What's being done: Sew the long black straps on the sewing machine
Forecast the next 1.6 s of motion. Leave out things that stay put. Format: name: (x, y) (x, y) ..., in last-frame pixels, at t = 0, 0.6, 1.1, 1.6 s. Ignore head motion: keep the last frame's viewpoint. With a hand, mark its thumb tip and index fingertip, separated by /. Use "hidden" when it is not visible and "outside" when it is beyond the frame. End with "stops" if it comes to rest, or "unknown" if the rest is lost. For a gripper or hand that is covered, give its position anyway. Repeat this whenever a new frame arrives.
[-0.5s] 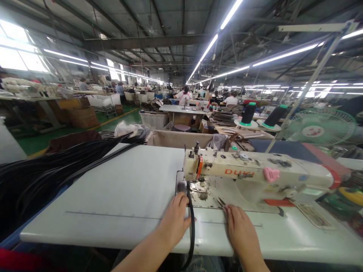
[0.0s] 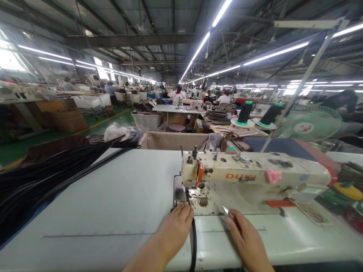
long black strap: (193, 227) (193, 202) (192, 199) (191, 207)
red thread snips: (229, 214) (246, 230) (248, 229) hidden
left hand: (186, 218)/(194, 209) (188, 221)/(193, 211) (187, 222)/(193, 213) (181, 224)/(194, 214)
right hand: (227, 218)/(227, 214) (231, 220)/(232, 227) (232, 218)/(238, 235) (251, 212)/(243, 211)

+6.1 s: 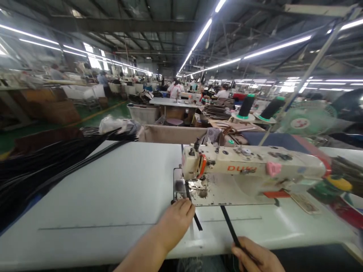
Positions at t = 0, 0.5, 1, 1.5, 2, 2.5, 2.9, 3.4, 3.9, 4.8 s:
long black strap: (189, 195) (186, 184) (183, 165) (183, 155) (183, 154) (184, 151) (185, 149) (183, 150) (183, 152) (154, 160)
long black strap: (261, 234) (223, 213) (220, 212) (220, 213) (197, 215) (191, 205) (191, 202) (191, 202) (190, 200) (188, 190)
red thread snips: (285, 252) (235, 228) (231, 223) (232, 225) (209, 232) (199, 219) (198, 218) (197, 217) (197, 216) (179, 202)
left hand: (187, 211)/(194, 206) (190, 212)/(193, 207) (186, 204)/(191, 197) (184, 199)/(190, 191) (183, 176)/(185, 168) unknown

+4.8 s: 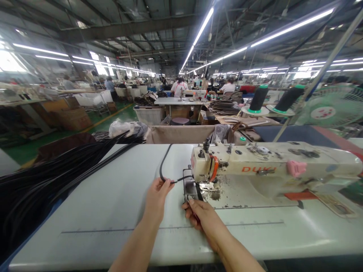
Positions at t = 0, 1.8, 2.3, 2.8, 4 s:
long black strap: (199, 193) hidden hidden (197, 185) (205, 216)
red thread snips: (191, 206) hidden hidden hidden (259, 153)

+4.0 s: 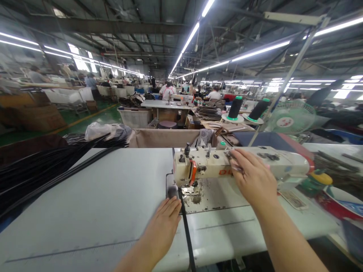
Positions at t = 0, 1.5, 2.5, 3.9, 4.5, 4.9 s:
long black strap: (185, 219) (178, 186) (175, 159) (161, 164) (155, 173) (161, 183)
red thread snips: (231, 156) (213, 214) stops
left hand: (178, 216)/(183, 204) (182, 217)/(181, 201) (174, 185)/(180, 182) (174, 188)/(175, 187) (172, 195)/(176, 194) (182, 205)/(181, 203)
right hand: (234, 160)/(231, 150) (209, 210)/(209, 213) stops

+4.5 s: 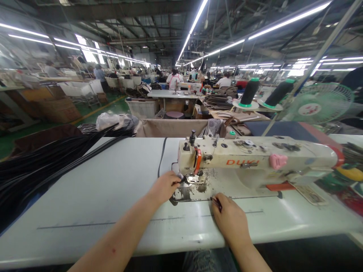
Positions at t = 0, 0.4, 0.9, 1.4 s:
long black strap: (161, 161) (166, 171) (158, 184) (153, 183)
red thread snips: (217, 202) (218, 203) (218, 205) outside
left hand: (178, 183)/(181, 182) (187, 192)/(187, 190) (185, 208)/(187, 193) (187, 207)/(190, 198)
right hand: (216, 201)/(216, 204) (216, 201)/(216, 204) (217, 203)/(216, 205) (304, 256)/(282, 255)

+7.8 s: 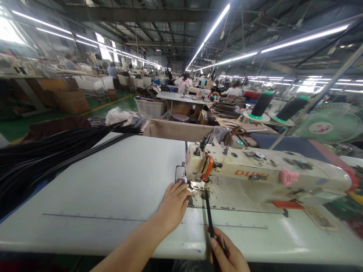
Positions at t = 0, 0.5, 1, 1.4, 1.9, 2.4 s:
long black strap: (187, 153) (187, 152) (188, 151) (187, 151) (181, 152) (161, 159)
long black strap: (210, 219) (195, 221) (194, 217) (193, 214) (192, 209) (190, 194)
red thread snips: (223, 246) (210, 245) (206, 237) (204, 231) (205, 225) (183, 216)
left hand: (184, 199)/(192, 195) (185, 174)/(188, 166) (187, 172)/(190, 164) (185, 170)/(190, 166) (183, 163)/(181, 166) (168, 169)/(164, 173)
right hand: (211, 236)/(204, 229) (199, 238)/(197, 217) (195, 229)/(194, 215) (194, 227)/(193, 213) (200, 219)/(197, 206) (182, 207)/(180, 217)

